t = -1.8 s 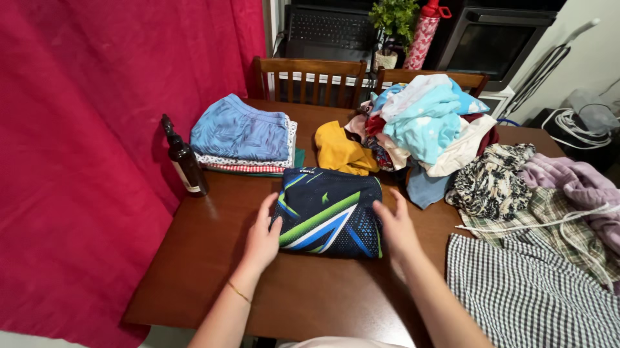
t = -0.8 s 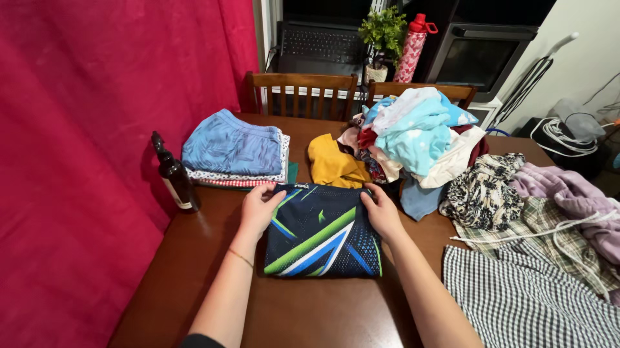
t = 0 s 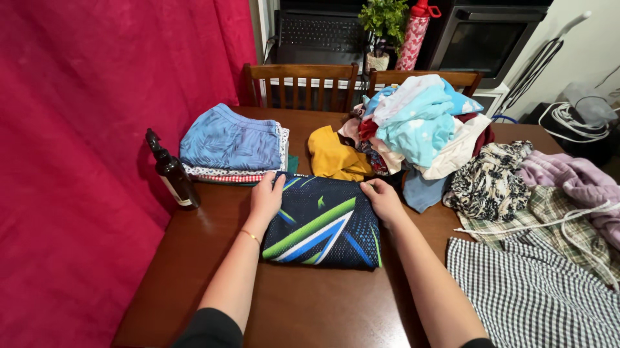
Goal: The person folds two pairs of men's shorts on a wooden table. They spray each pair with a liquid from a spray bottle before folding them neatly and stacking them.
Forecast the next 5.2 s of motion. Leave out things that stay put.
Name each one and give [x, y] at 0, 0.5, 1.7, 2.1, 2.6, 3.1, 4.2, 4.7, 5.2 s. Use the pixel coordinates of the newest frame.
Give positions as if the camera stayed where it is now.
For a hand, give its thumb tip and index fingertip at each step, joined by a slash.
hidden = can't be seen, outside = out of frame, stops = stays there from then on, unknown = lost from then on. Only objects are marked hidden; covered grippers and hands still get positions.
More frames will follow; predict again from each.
navy shorts with green and blue stripes: [323, 220] [315, 218] [320, 220] [317, 222] [320, 223] [319, 223] [323, 225] [320, 223] [311, 214]
left hand: [284, 177]/[279, 180] [280, 209]/[271, 189] [279, 244]/[275, 204] [271, 232]/[263, 214] [284, 223]/[271, 230] [286, 220]/[281, 222] [289, 217]/[298, 212] [285, 217]/[294, 208] [271, 222]/[274, 194]
right hand: [361, 183]/[360, 186] [312, 222]/[317, 194] [336, 216]/[346, 183] [357, 198]/[375, 183] [350, 216]/[356, 220] [350, 218]/[357, 223] [356, 215]/[354, 218] [356, 212]/[348, 211] [350, 216]/[340, 204]

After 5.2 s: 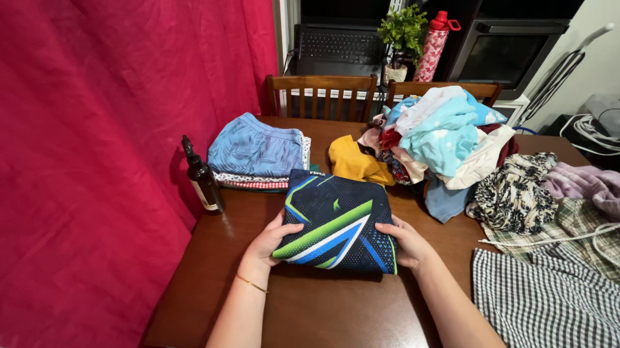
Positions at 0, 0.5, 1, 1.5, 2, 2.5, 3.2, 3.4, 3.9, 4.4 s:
navy shorts with green and blue stripes: [337, 222] [337, 246] stops
stack of folded shorts with light blue pair on top: [259, 153] [259, 153] [259, 153] [259, 153] [262, 152] [267, 154] [273, 156] [278, 158] [285, 161] [294, 133]
left hand: [301, 227]/[304, 201] [292, 235]/[285, 218] [290, 178]/[288, 161] [280, 137]/[277, 120] [277, 140]/[268, 127] [229, 129]/[214, 146] [245, 140]/[226, 154] [252, 145]/[230, 161] [260, 151]/[244, 169] [265, 116]/[262, 133]
right hand: [378, 225]/[367, 213] [374, 251]/[367, 219] [350, 199]/[355, 184] [316, 179]/[316, 171] [305, 156]/[313, 170] [309, 161]/[311, 172] [320, 150]/[313, 160] [330, 147]/[325, 154] [324, 147]/[321, 142] [332, 141]/[333, 118]

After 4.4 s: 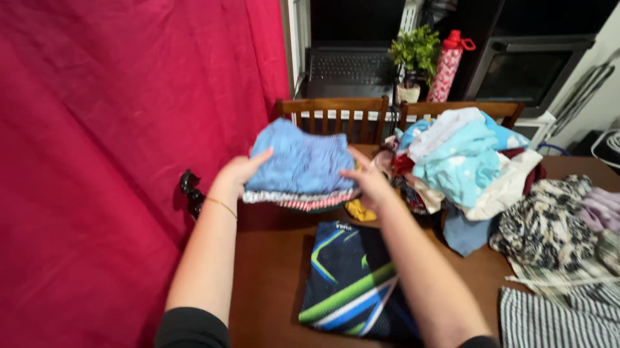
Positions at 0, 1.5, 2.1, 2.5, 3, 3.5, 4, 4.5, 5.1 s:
navy shorts with green and blue stripes: [356, 280] [356, 280] [356, 280] [356, 280] [356, 280] [356, 280] [356, 280] [356, 280] [376, 329]
stack of folded shorts with light blue pair on top: [301, 165] [379, 265] [382, 263] [374, 267] stops
left hand: [271, 150]/[269, 165] [329, 258]/[321, 234] [313, 279]/[307, 243] [337, 336]/[351, 288] [307, 301]/[310, 292] [304, 310]/[300, 297] [309, 310]/[308, 306] [298, 295]/[302, 282] [335, 335]/[313, 265]
right hand: [341, 174]/[342, 149] [427, 261]/[425, 232] [437, 259]/[445, 231] [376, 283]/[373, 245] [390, 327]/[390, 275] [448, 318]/[448, 272] [444, 284]/[442, 269] [454, 276]/[440, 271] [448, 295]/[441, 272]

